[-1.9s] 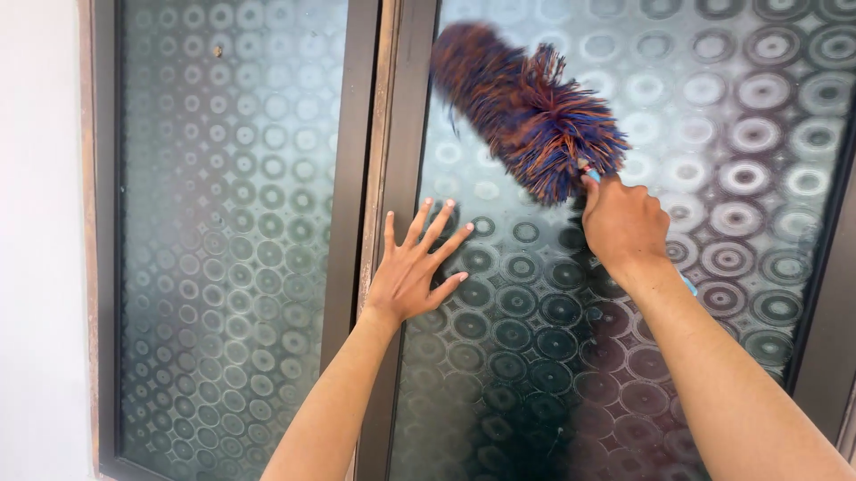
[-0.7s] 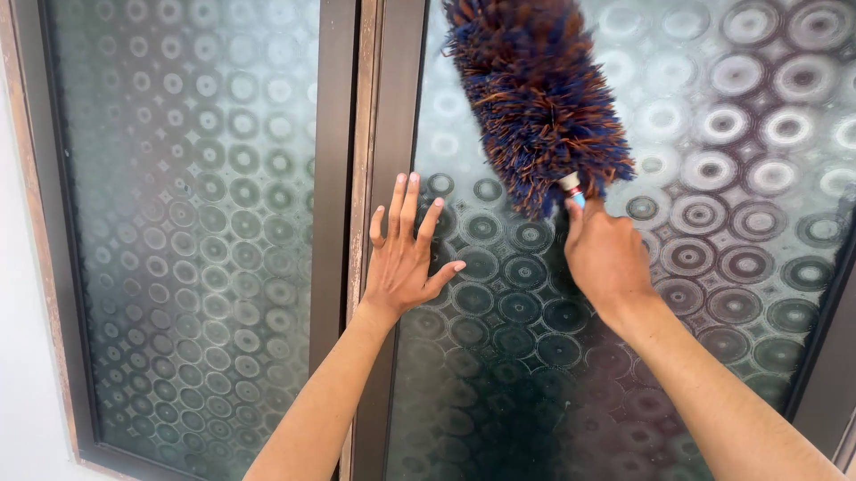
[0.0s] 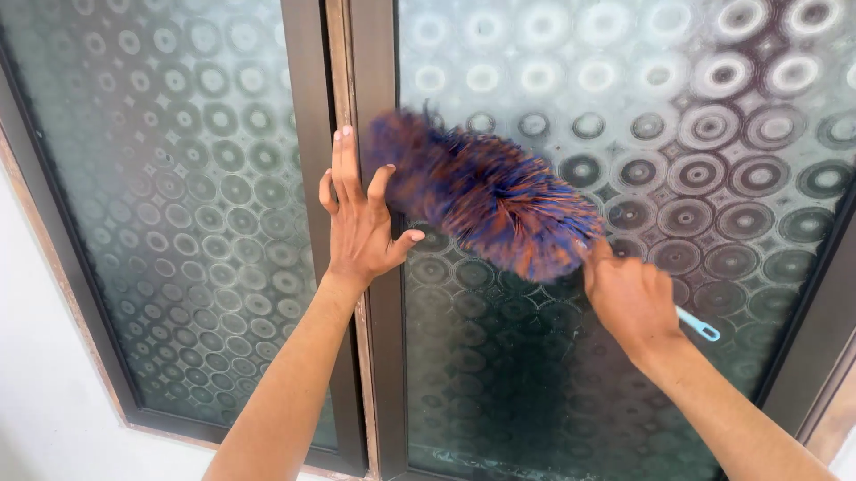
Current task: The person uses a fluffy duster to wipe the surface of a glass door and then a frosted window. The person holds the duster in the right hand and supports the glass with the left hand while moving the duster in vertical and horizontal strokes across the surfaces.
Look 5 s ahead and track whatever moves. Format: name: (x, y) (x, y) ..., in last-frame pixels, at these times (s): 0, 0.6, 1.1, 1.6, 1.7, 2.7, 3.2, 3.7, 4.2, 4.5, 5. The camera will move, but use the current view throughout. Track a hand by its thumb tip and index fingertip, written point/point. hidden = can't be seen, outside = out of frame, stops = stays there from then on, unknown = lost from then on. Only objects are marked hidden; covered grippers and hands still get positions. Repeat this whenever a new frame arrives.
blue and orange fluffy duster: (502, 203) (515, 222) (534, 238) (506, 285) (529, 242) (525, 283) (639, 305) (657, 368) (679, 427) (750, 345) (678, 332)
left hand: (432, 244)/(394, 168) (450, 292)/(417, 213) (414, 288)/(394, 242) (448, 357)/(401, 302) (454, 361)/(405, 307) (420, 367)/(393, 334) (521, 379)/(506, 324) (551, 379)/(536, 323) (593, 401)/(590, 345) (591, 400)/(590, 347) (556, 392)/(542, 338)
right hand: (584, 256)/(605, 264) (591, 312)/(604, 339) (583, 340)/(594, 363) (582, 351)/(599, 381) (576, 327)/(585, 355) (586, 385)/(607, 431) (660, 426)/(662, 466) outside outside (745, 472)/(727, 477) (683, 451)/(677, 450)

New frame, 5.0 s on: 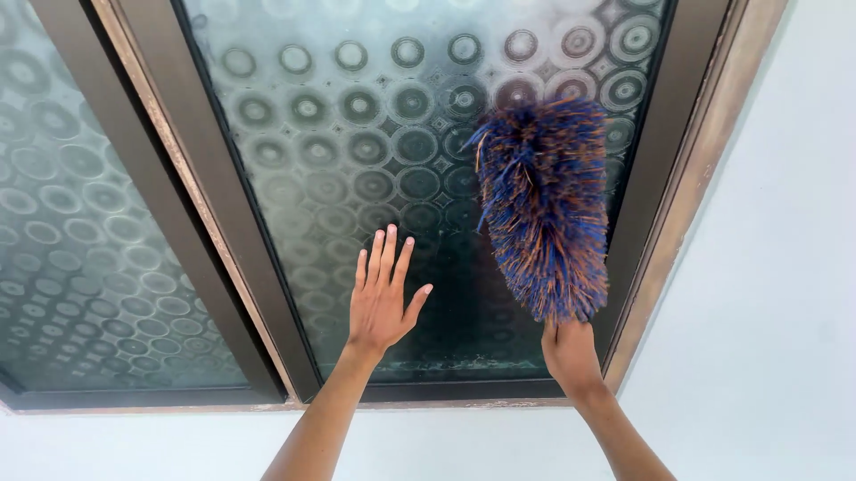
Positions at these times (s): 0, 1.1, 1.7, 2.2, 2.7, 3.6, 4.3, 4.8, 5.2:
blue and orange fluffy duster: (546, 214) (347, 197) (428, 186) (392, 211) (355, 186) (447, 46) outside outside outside
left hand: (430, 286)/(412, 239) (329, 306)/(306, 267) (331, 302)/(314, 260) (330, 292)/(314, 251) (319, 278)/(308, 238) (304, 145)/(277, 82) (297, 146)/(247, 102) (332, 113)/(299, 43) outside
right hand: (549, 316)/(547, 316) (449, 226)/(447, 222) (498, 265)/(504, 268) (475, 276)/(474, 279) (450, 245)/(451, 255) (508, 180)/(516, 197) (398, 90)/(426, 106) (446, 34)/(465, 68) (520, 25)/(532, 55)

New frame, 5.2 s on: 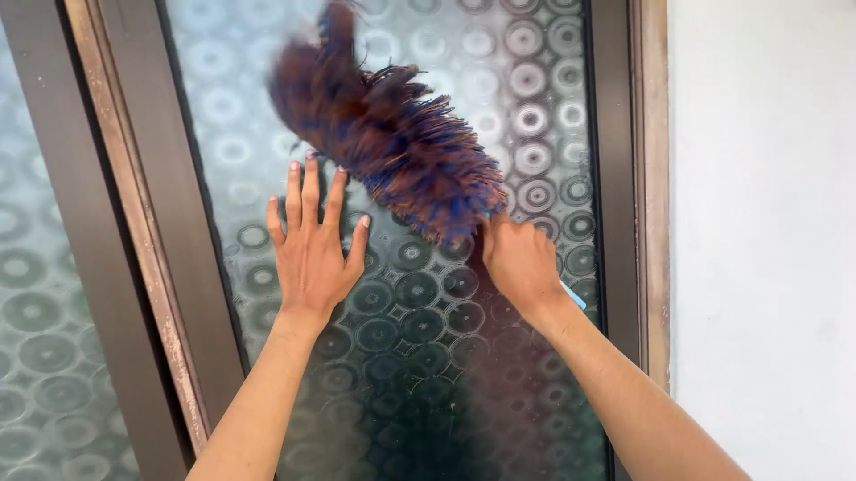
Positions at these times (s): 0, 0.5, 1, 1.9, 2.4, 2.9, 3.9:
blue and orange fluffy duster: (404, 150) (575, 65) (382, 59) (329, 96) (212, 145) (314, 194) (396, 219)
left hand: (366, 217)/(344, 167) (382, 197)/(354, 159) (389, 183)/(354, 139) (370, 165)/(377, 173) (298, 220)/(320, 233) (327, 345)/(332, 348) (363, 340)/(354, 339)
right hand: (492, 220)/(504, 239) (562, 139)/(559, 172) (432, 124)/(448, 145) (365, 178)/(371, 201) (449, 199)/(443, 174) (492, 121)/(483, 72) (531, 163)/(524, 120)

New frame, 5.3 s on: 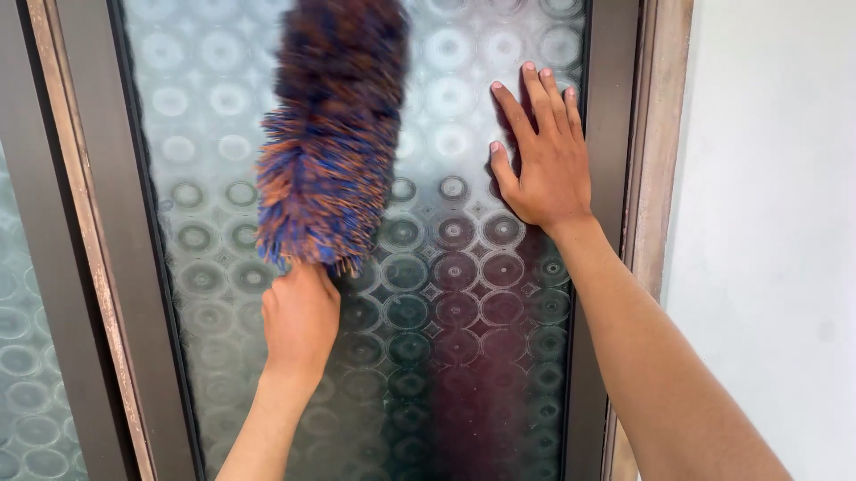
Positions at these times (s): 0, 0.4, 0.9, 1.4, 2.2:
blue and orange fluffy duster: (332, 147) (283, 132) (248, 191) (376, 146) (264, 47)
left hand: (317, 275)/(313, 268) (299, 251)/(286, 257) (221, 325)/(227, 326) (296, 267)/(301, 274) (272, 170)/(252, 152)
right hand: (497, 144)/(495, 87) (490, 131)/(495, 95) (486, 121)/(497, 80) (509, 104)/(510, 81) (492, 28)/outside

